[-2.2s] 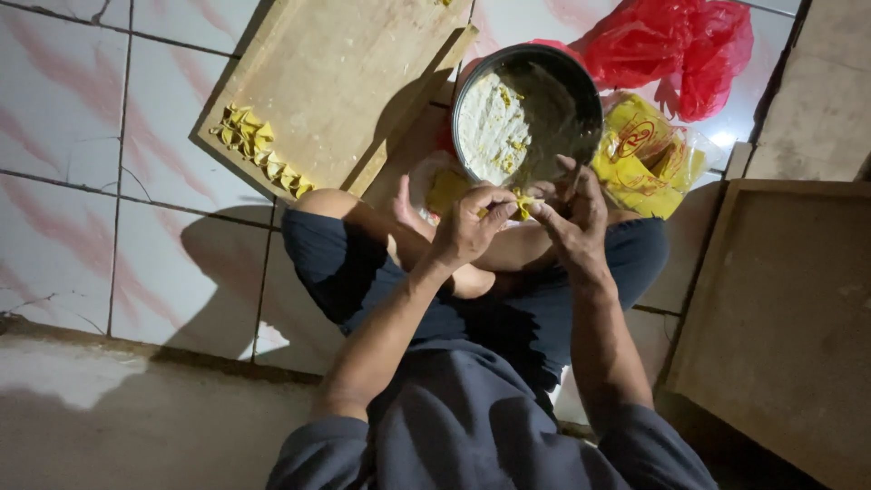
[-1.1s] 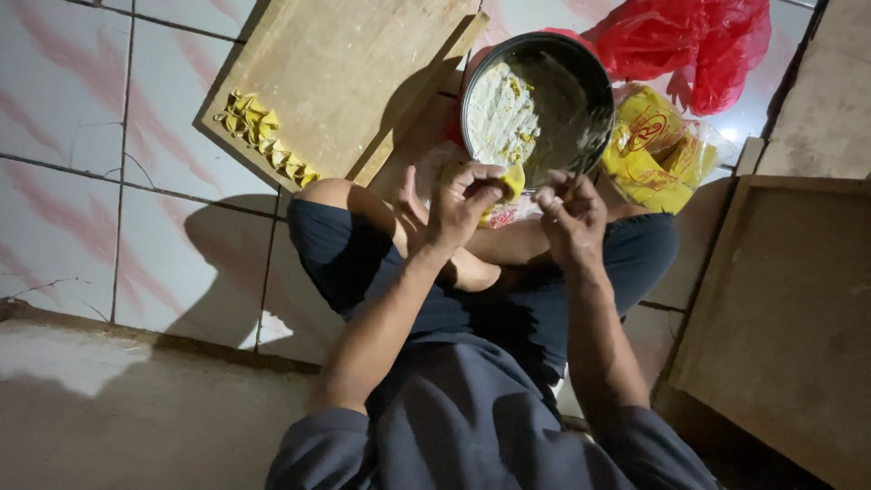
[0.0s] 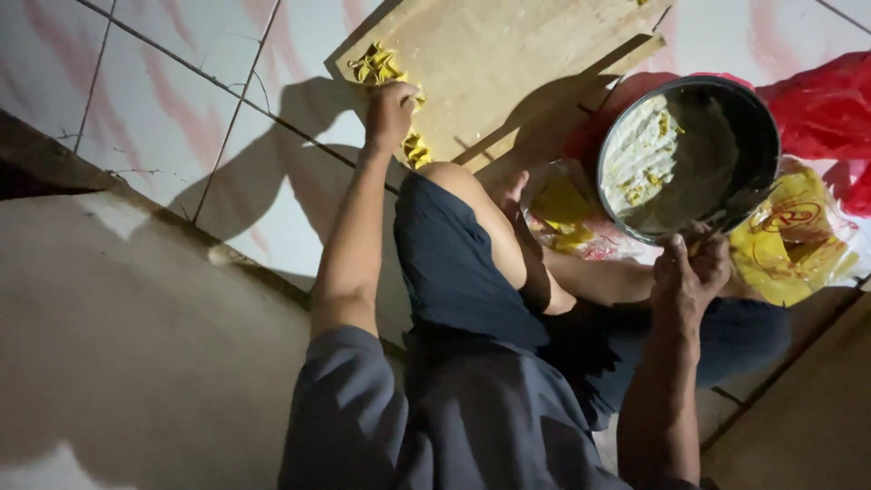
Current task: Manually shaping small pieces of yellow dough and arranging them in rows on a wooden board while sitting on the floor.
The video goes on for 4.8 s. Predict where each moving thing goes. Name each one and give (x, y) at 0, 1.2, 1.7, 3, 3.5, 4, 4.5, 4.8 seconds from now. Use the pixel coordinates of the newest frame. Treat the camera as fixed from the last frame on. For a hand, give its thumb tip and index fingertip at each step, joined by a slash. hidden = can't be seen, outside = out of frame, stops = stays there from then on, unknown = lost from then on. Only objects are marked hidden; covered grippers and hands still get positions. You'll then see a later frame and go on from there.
metal fork: (721, 218) (762, 225) (732, 245) (661, 226) (667, 208) (683, 209) (659, 228) (694, 228)
yellow dumpling wrapper: hidden hidden hidden (601, 242) (562, 200) (574, 204) (573, 202) (596, 194)
left hand: (408, 96)/(417, 88) (561, 227)/(571, 225) (551, 206)/(551, 209) (594, 225)/(593, 220) (563, 186)/(552, 188) (577, 188)/(573, 187) (572, 181)/(551, 178) (603, 171)/(588, 171)
right hand: (678, 236)/(695, 255) (696, 248)/(708, 251) (691, 259)/(701, 263) (620, 246)/(619, 248) (668, 235)/(668, 217) (680, 228)/(678, 232) (671, 243)/(674, 252) (717, 255)/(707, 233)

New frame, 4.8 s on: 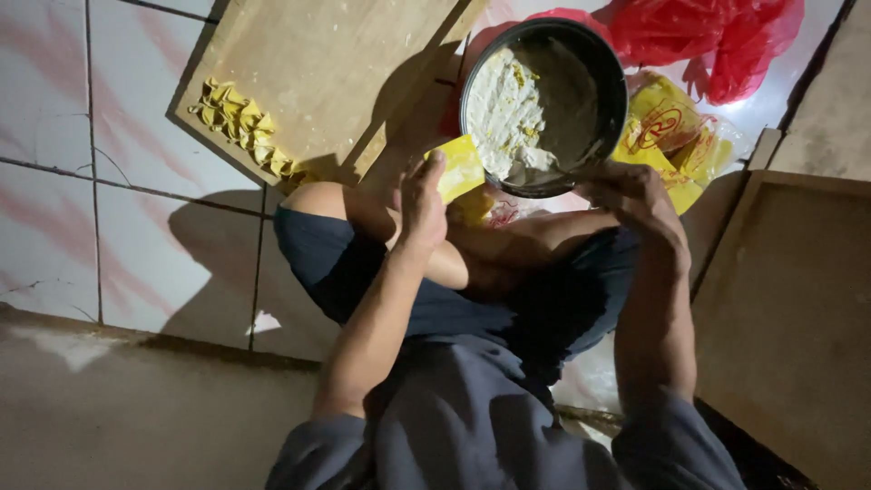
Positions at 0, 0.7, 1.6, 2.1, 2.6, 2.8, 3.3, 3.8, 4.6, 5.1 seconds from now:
metal fork: (558, 170) (565, 165) (591, 174) (598, 169) (584, 164) (576, 161) (574, 150) (573, 150) (579, 132) (579, 149)
yellow dumpling wrapper: (456, 167) (481, 145) (546, 210) (535, 218) (532, 220) (528, 218) (509, 220) (249, 132) (272, 133) hidden
left hand: (447, 145)/(445, 145) (451, 124)/(467, 130) (538, 213)/(540, 209) (529, 223)/(531, 220) (524, 217)/(528, 217) (520, 222)/(530, 198) (503, 219)/(515, 216) (249, 126)/(255, 124) (270, 136)/(276, 126) (455, 180)/(460, 170)
right hand: (584, 190)/(571, 171) (568, 204)/(570, 184) (549, 207)/(560, 197) (542, 217)/(568, 189) (541, 219)/(568, 178) (542, 217)/(567, 177) (549, 210)/(575, 175) (547, 196)/(568, 165) (553, 184)/(575, 158) (559, 189)/(573, 165)

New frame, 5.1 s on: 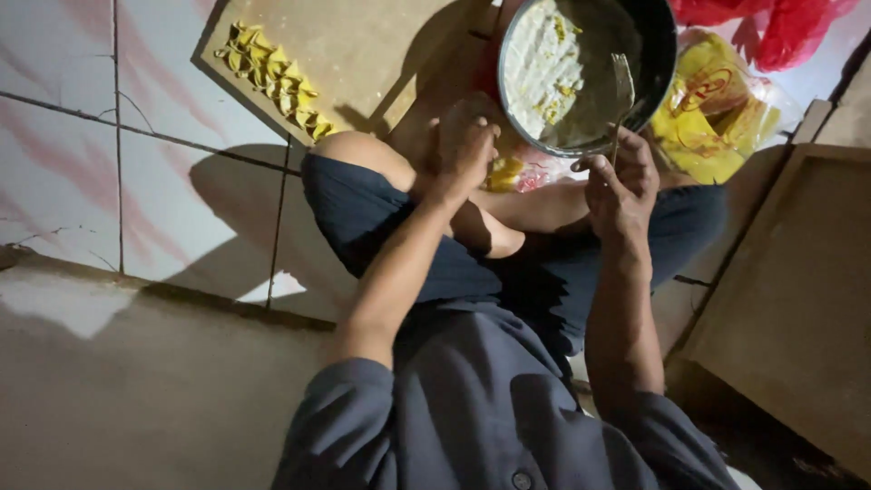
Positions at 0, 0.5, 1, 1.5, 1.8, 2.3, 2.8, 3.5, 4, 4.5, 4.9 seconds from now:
metal fork: (622, 109) (652, 122) (628, 106) (595, 138) (584, 142) (594, 133) (579, 138) (602, 154) (580, 141) (580, 135) (572, 140)
yellow dumpling wrapper: hidden hidden hidden (503, 162) (492, 143) (500, 120) (545, 109) (534, 102) (510, 107) (496, 104) (530, 108)
left hand: (489, 138)/(494, 128) (490, 148)/(483, 144) (482, 151)/(485, 151) (493, 146)/(490, 151) (479, 131)/(453, 121) (484, 100)/(478, 98) (514, 84)/(524, 80) (499, 82)/(509, 77) (498, 86)/(494, 85) (479, 83)/(481, 87) (500, 95)/(516, 90)
right hand: (597, 152)/(613, 127) (643, 164)/(647, 136) (627, 162)/(622, 120) (608, 145)/(608, 142) (608, 149)/(609, 160) (612, 146)/(605, 139) (581, 171)/(589, 150) (617, 168)/(607, 159) (601, 144)/(601, 150) (599, 138)/(597, 142) (584, 166)/(586, 147)

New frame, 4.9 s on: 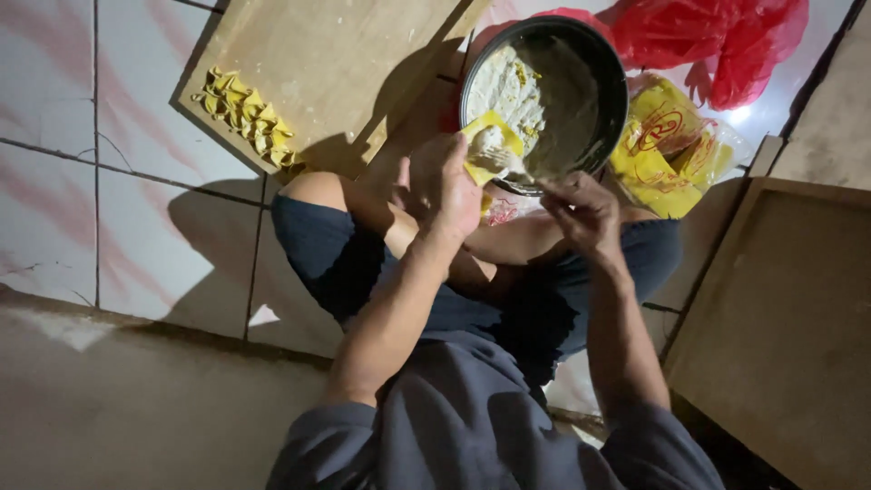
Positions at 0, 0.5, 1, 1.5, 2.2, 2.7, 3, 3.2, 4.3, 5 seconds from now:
metal fork: (528, 177) (599, 162) (601, 171) (609, 191) (614, 190) (612, 183) (601, 178) (586, 174) (610, 180) (625, 162)
yellow dumpling wrapper: (490, 146) (510, 179) (521, 201) (543, 203) (533, 220) (529, 223) (527, 226) (524, 222) (259, 140) (300, 157)
left hand: (459, 134)/(477, 128) (493, 157)/(500, 154) (517, 182)/(523, 183) (538, 212)/(531, 206) (521, 219)/(529, 215) (521, 223)/(528, 218) (519, 226)/(525, 223) (515, 225)/(523, 214) (251, 153)/(252, 141) (297, 150)/(303, 142)
right hand: (541, 202)/(541, 184) (546, 188)/(558, 161) (544, 199)/(549, 186) (548, 207)/(557, 192) (536, 217)/(561, 194) (535, 219)/(564, 191) (532, 224)/(564, 197) (529, 219)/(559, 190) (565, 215)/(580, 204) (583, 198)/(603, 207)

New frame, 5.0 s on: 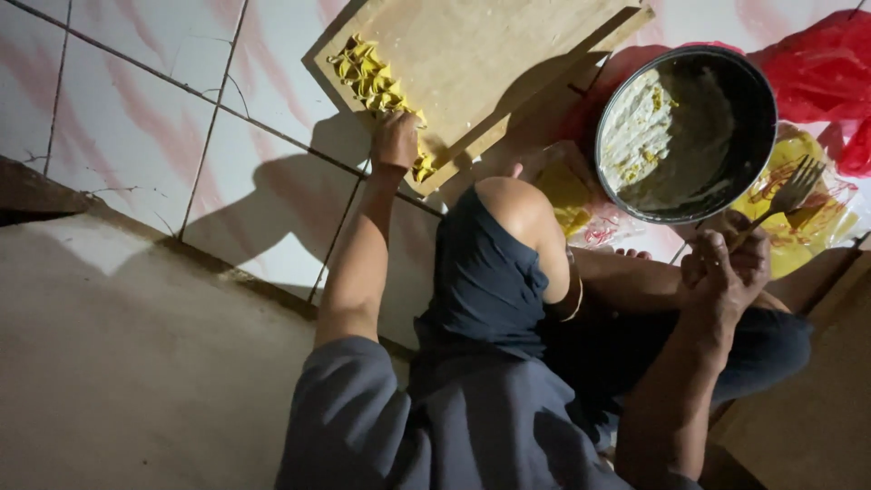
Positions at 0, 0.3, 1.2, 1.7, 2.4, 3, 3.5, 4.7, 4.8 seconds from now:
metal fork: (773, 207) (772, 207) (756, 188) (748, 190) (637, 207) (669, 194) (620, 168) (679, 180) (680, 179)
yellow dumpling wrapper: hidden hidden hidden hidden (603, 211) (557, 185) (558, 183) (626, 162) (640, 164)
left hand: (411, 129)/(418, 123) (404, 124)/(412, 120) (571, 196)/(569, 181) (536, 207)/(540, 206) (592, 220)/(583, 217) (547, 170)/(546, 172) (552, 161)/(545, 170) (613, 138)/(616, 142) (619, 140)/(623, 147)
right hand: (712, 234)/(735, 247) (704, 230)/(733, 241) (709, 216)/(721, 200) (725, 225)/(736, 196) (605, 228)/(629, 215) (668, 203)/(665, 191) (636, 189)/(622, 178) (691, 227)/(689, 203) (688, 233)/(693, 209)

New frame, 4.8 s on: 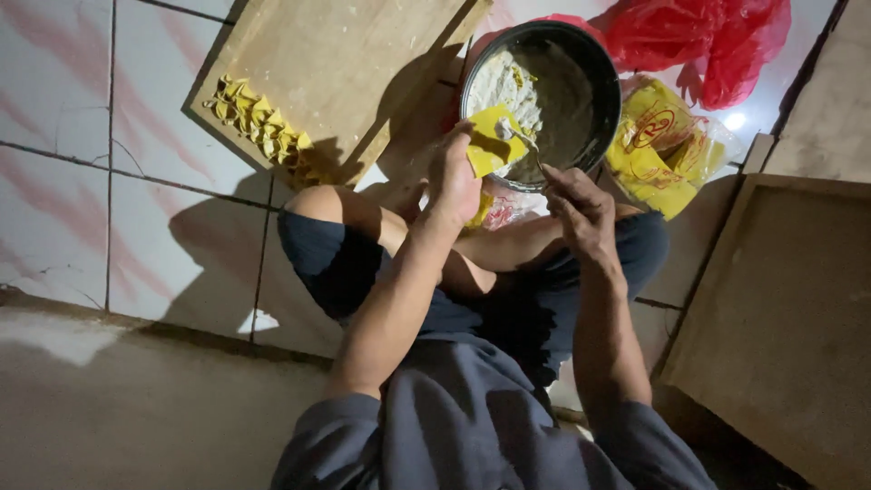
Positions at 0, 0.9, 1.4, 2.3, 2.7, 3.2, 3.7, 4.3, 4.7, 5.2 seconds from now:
metal fork: (528, 146) (522, 177) (564, 158) (601, 186) (605, 186) (588, 169) (560, 154) (565, 131) (542, 132) (518, 135)
yellow dumpling wrapper: (494, 139) (473, 145) (481, 160) (536, 202) (528, 212) (524, 214) (508, 215) (313, 96) (317, 166) (322, 167)
left hand: (466, 122)/(477, 126) (441, 125)/(451, 124) (464, 137)/(468, 140) (525, 204)/(524, 201) (518, 210)/(522, 209) (518, 213)/(525, 209) (500, 217)/(518, 189) (311, 113)/(319, 111) (312, 162)/(321, 158) (319, 157)/(323, 159)
right hand: (550, 194)/(546, 170) (539, 209)/(543, 189) (533, 191)/(544, 169) (541, 203)/(549, 190) (537, 215)/(562, 187) (533, 210)/(560, 183) (516, 211)/(546, 168) (530, 186)/(554, 156) (514, 177)/(531, 157) (500, 175)/(511, 155)

